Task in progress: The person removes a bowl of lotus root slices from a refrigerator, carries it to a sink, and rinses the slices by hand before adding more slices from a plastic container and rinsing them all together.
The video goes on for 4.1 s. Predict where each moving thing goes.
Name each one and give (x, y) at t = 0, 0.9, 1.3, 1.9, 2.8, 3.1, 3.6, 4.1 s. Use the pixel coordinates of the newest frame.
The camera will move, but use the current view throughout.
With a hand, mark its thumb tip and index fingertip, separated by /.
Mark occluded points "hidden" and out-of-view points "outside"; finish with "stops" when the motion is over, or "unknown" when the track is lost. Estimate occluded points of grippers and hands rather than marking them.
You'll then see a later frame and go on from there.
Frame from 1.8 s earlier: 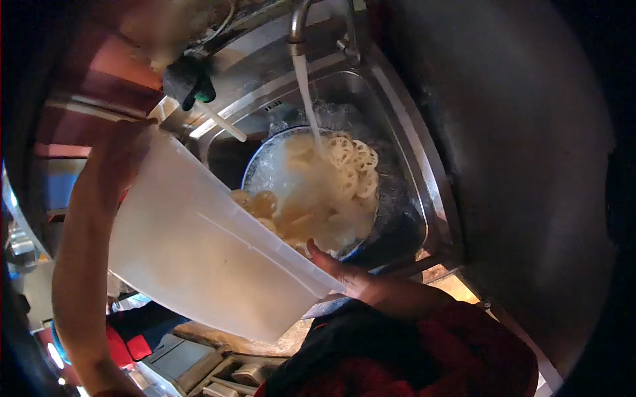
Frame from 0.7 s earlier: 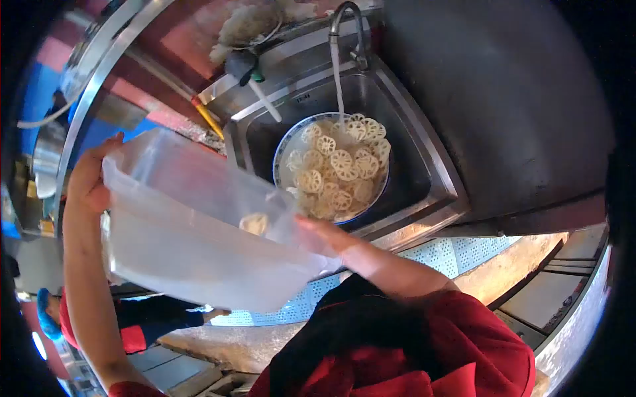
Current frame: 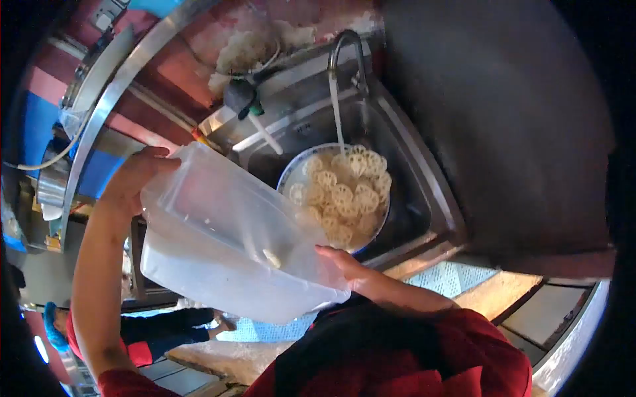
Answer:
translucent plastic container: (238, 238) (198, 282) (192, 292) (209, 285) (348, 155) (295, 160) (300, 162) (344, 141)
lotus root slice: hidden (203, 297) (202, 306) (234, 233) hidden hidden hidden hidden
left hand: (180, 162)/(181, 152) (165, 321)/(156, 289) (165, 327)/(154, 296) (159, 316)/(152, 293) (266, 168)/(277, 172) (200, 166)/(221, 163) (224, 205)/(232, 200) (275, 177)/(284, 162)
right hand: (317, 250)/(305, 251) (279, 230)/(269, 222) (248, 294)/(243, 275) (278, 218)/(284, 188) (428, 136)/(430, 117) (389, 141)/(381, 135) (386, 126)/(386, 112) (440, 153)/(454, 116)

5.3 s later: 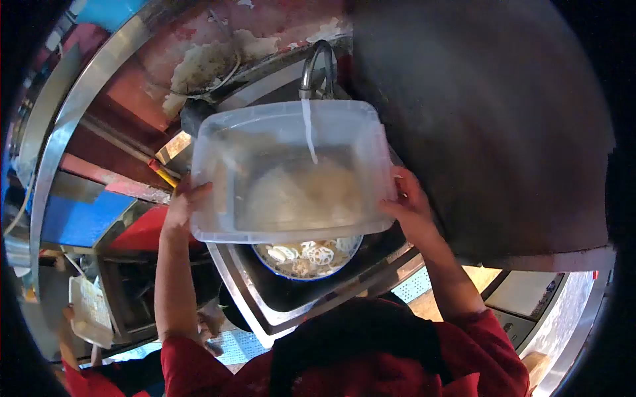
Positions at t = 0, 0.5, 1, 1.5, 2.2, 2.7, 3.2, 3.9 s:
translucent plastic container: (293, 174) (301, 261) (363, 231) (418, 241) outside hidden hidden hidden
left hand: (213, 184)/(216, 171) (198, 244)/(194, 219) (231, 261)/(212, 175) (358, 333)/(380, 321) outside/(206, 385) outside outside (337, 315)/(330, 308)
right hand: (385, 206)/(390, 170) (382, 233)/(384, 197) (351, 258)/(342, 258) (338, 240)/(326, 241) (350, 324)/(339, 315) outside/(484, 396) unknown

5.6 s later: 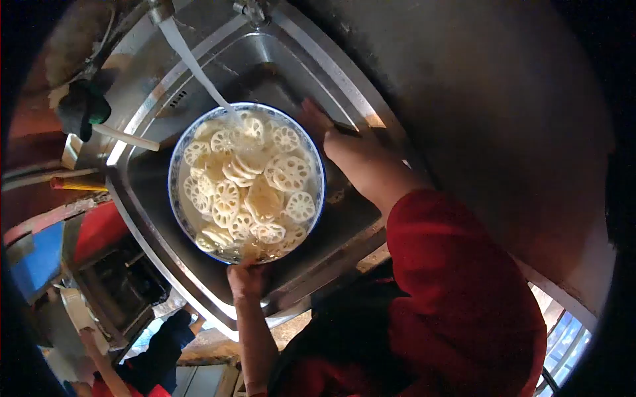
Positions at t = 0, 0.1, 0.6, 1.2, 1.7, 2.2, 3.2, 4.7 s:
blue-rimmed bowl of lotus root slices: (246, 184) (245, 182) (245, 183) (243, 181) (243, 181) (243, 181) (243, 181) (233, 181)
small bunch of lotus root slices: (336, 195) (336, 195) (338, 197) (343, 198) (356, 193) (253, 227) hidden hidden
left hand: (256, 262)/(251, 248) (237, 258)/(233, 242) (218, 253)/(214, 242) (187, 305)/(190, 300) (188, 304)/(190, 299) (190, 304)/(187, 302) (191, 274)/(187, 265) (234, 248)/(220, 245)
right hand: (301, 129)/(299, 116) (313, 136)/(313, 123) (329, 175)/(327, 170) (322, 194)/(330, 189) (352, 206)/(355, 189) (226, 223)/(239, 221) (264, 111)/(266, 102) (263, 135)/(281, 111)

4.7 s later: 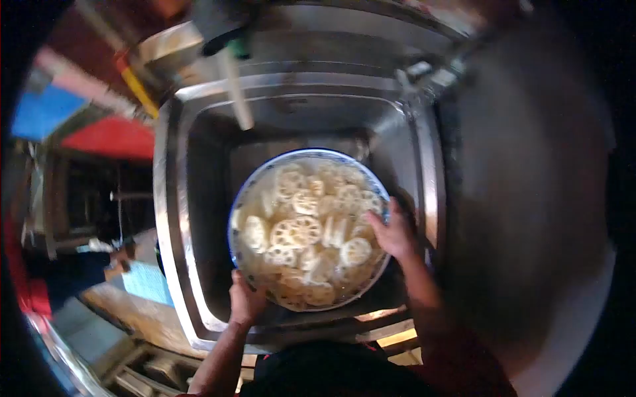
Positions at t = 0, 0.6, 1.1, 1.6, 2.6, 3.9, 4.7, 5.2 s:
blue-rimmed bowl of lotus root slices: (311, 229) (322, 228) (305, 233) (301, 236) (302, 239) (324, 225) stops
lotus root slice: hidden (250, 174) (272, 172) hidden hidden hidden hidden hidden
left hand: (263, 283)/(247, 270) (274, 287)/(263, 280) (275, 286)/(267, 277) (283, 293)/(265, 277) (275, 283)/(273, 272) (270, 275)/(261, 261) (299, 221)/(290, 212) (139, 277)/(127, 274)
right hand: (367, 214)/(387, 201) (373, 200)/(393, 186) (261, 180)/(266, 170) (245, 186)/(252, 180) (222, 171)/(231, 165) (296, 229)/(300, 199) (333, 275)/(336, 243) (311, 231)/(320, 202)

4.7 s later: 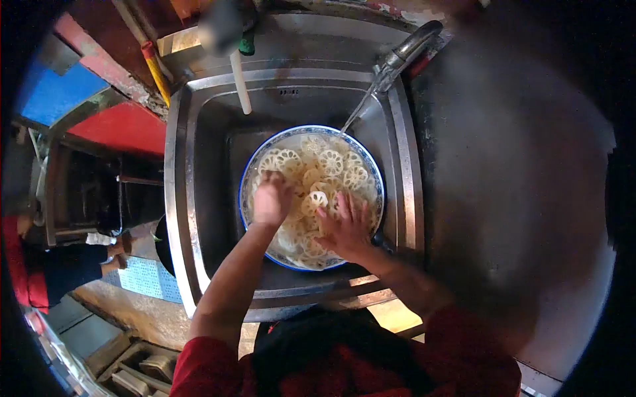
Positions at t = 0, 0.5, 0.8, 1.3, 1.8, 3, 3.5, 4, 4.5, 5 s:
left hand: (289, 189)/(281, 180) (141, 250)/(129, 248) (161, 234)/(145, 227) (175, 230)/(172, 230) (173, 231)/(175, 235) (173, 231)/(173, 235) (174, 230)/(174, 237) (257, 250)/(242, 239) (270, 250)/(270, 232) (266, 250)/(265, 235)
right hand: (321, 238)/(322, 207) (300, 197)/(307, 171) (287, 239)/(283, 214) (317, 239)/(315, 220) (295, 261)/(279, 231) (259, 253)/(254, 233) (296, 252)/(293, 235) (359, 185)/(364, 165) (332, 195)/(337, 166) (322, 188)/(315, 161)

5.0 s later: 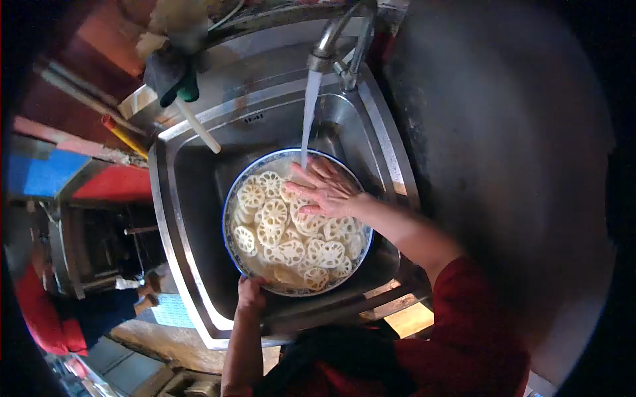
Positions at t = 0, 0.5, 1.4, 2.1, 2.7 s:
blue-rimmed bowl of lotus root slices: (297, 222) (295, 228) (298, 237) (298, 225) (295, 217)
left hand: (264, 279)/(262, 264) (253, 286)/(253, 277) (259, 292)/(252, 275) (248, 283)/(246, 274) (226, 265)/(217, 250)
right hand: (302, 211)/(287, 185) (304, 219)/(290, 190) (301, 217)/(291, 188) (306, 208)/(296, 176) (316, 153)/(315, 149)

